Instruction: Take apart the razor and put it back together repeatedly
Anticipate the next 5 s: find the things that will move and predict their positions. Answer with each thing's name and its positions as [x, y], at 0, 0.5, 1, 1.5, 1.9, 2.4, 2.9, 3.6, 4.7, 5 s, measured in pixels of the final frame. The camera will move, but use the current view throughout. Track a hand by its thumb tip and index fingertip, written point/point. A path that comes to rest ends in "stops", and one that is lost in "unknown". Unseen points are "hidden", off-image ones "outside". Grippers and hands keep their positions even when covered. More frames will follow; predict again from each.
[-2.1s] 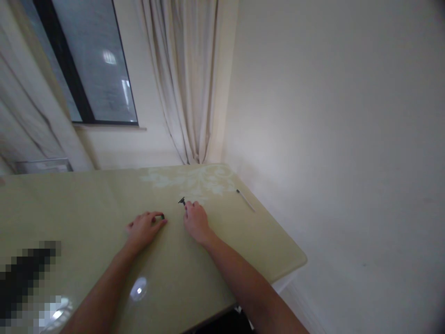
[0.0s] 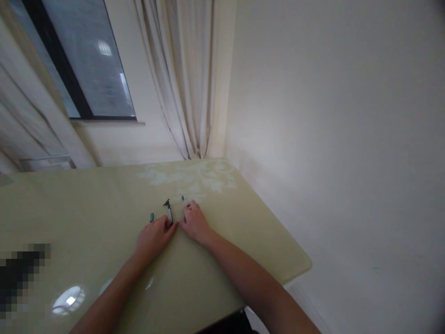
silver and black razor handle: [170, 213] [169, 214] [166, 212] [191, 208] [188, 219] [184, 221] [183, 223] [183, 221] [192, 219] [210, 200]
small razor blade cartridge: [166, 202] [167, 202] [165, 199] [184, 193] [174, 218] [177, 223] [179, 227] [174, 225] [175, 228] [194, 218]
left hand: [176, 223]/[168, 230] [174, 221]/[167, 230] [169, 218]/[165, 227] [182, 222]/[182, 228] [180, 227]/[180, 207] [185, 232]/[185, 217] [187, 236]/[187, 220] [183, 235]/[184, 220] [182, 235]/[182, 218] [201, 224]/[198, 212]
right hand: [182, 219]/[180, 214] [182, 219]/[181, 218] [184, 206]/[182, 207] [187, 204]/[188, 215] [186, 222]/[184, 228] [183, 223]/[190, 237] [182, 228]/[197, 237] [185, 225]/[190, 239] [191, 219]/[191, 234] [208, 191]/[203, 204]

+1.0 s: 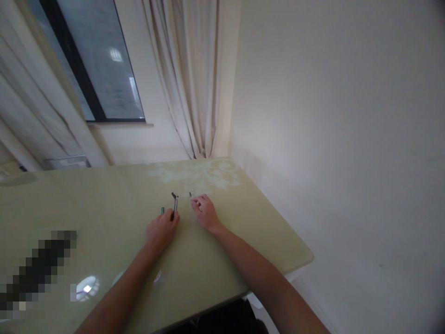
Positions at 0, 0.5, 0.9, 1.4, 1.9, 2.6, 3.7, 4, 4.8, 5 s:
silver and black razor handle: [175, 207] [198, 202] [196, 211] [192, 213] [192, 215] [192, 213] [199, 211] [216, 195] [233, 189] [234, 190]
small razor blade cartridge: [174, 195] [192, 188] [183, 211] [186, 215] [187, 219] [183, 216] [184, 220] [200, 212] [221, 197] [221, 198]
left hand: [177, 213]/[174, 221] [190, 216]/[189, 222] [188, 220]/[188, 203] [192, 224]/[193, 212] [195, 228]/[195, 214] [191, 227]/[191, 214] [190, 227]/[190, 212] [207, 219]/[205, 208] [225, 201]/[220, 195] [222, 201]/[219, 196]
right hand: [191, 202]/[189, 203] [194, 199]/[195, 210] [194, 215]/[192, 221] [191, 216]/[198, 229] [190, 221]/[204, 230] [193, 218]/[197, 231] [198, 212]/[198, 227] [214, 187]/[209, 200] [235, 177]/[228, 187] [235, 178]/[227, 188]

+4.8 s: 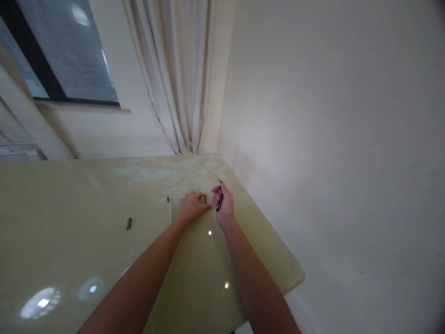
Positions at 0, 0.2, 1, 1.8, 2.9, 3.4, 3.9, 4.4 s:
silver and black razor handle: [220, 197] [220, 197] [196, 207] [177, 224] [176, 228] [168, 224] stops
small razor blade cartridge: [129, 224] [129, 224] [129, 224] [157, 228] [159, 227] [153, 222] stops
left hand: [210, 204]/[205, 197] [207, 205]/[205, 199] [129, 227]/[126, 216] [162, 234]/[160, 219] [161, 228]/[166, 221] [157, 230]/[161, 213] stops
right hand: [223, 181]/[214, 191] [222, 181]/[213, 192] [194, 193]/[187, 207] [159, 229]/[161, 229] [164, 233]/[162, 220] [169, 219]/[164, 238] stops

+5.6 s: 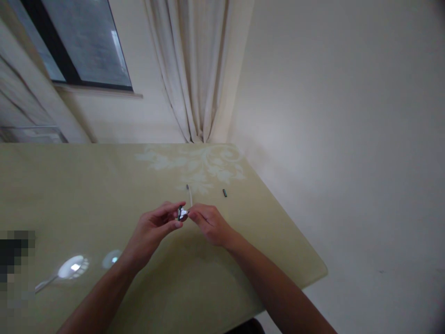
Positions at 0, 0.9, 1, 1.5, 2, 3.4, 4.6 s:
silver and black razor handle: [189, 214] [194, 212] [197, 211] [216, 186] [241, 185] [242, 193] [242, 193]
small razor blade cartridge: [179, 213] [180, 211] [183, 210] [204, 179] [233, 180] hidden [235, 182]
white toothbrush with dark bristles: [191, 199] [191, 199] [191, 199] [191, 199] [192, 201] [249, 177] [199, 206]
left hand: [184, 221]/[185, 204] [183, 217]/[183, 203] [184, 216]/[185, 203] [179, 207]/[177, 194] [197, 208]/[187, 215] [221, 194]/[219, 189] [190, 220]/[188, 219]
right hand: [189, 212]/[185, 223] [188, 212]/[187, 219] [189, 212]/[189, 219] [210, 189]/[212, 188] [237, 185]/[238, 189] [246, 171]/[239, 185] [190, 216]/[194, 221]

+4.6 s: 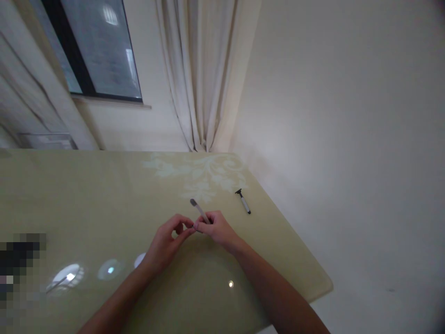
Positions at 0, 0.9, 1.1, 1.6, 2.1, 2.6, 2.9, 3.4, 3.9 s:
small razor blade cartridge: hidden [198, 233] [198, 234] [185, 216] [181, 214] [179, 214] [180, 214] [181, 215] [183, 218]
left hand: [193, 228]/[191, 227] [197, 236]/[197, 223] [197, 236]/[199, 222] [188, 222]/[183, 210] [184, 220]/[180, 209] [182, 220]/[178, 209] [183, 221]/[179, 210] [184, 222]/[181, 210] [185, 224]/[182, 212]
right hand: [193, 225]/[197, 229] [195, 225]/[196, 229] [193, 227]/[193, 229] [201, 213]/[198, 223] [201, 215]/[199, 223] [200, 217]/[197, 223] [200, 218]/[196, 221] [200, 217]/[197, 220] [201, 215]/[197, 217]

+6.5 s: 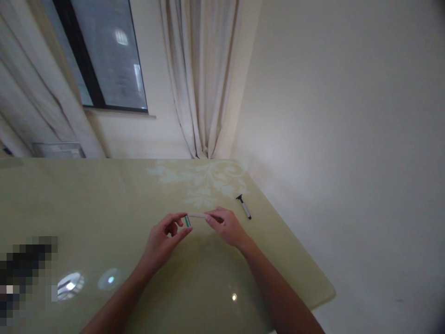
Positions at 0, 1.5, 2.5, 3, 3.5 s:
right hand: [206, 218]/[202, 217] [204, 220]/[201, 223] [204, 222]/[202, 227] [209, 225]/[208, 232] [207, 225]/[209, 235]

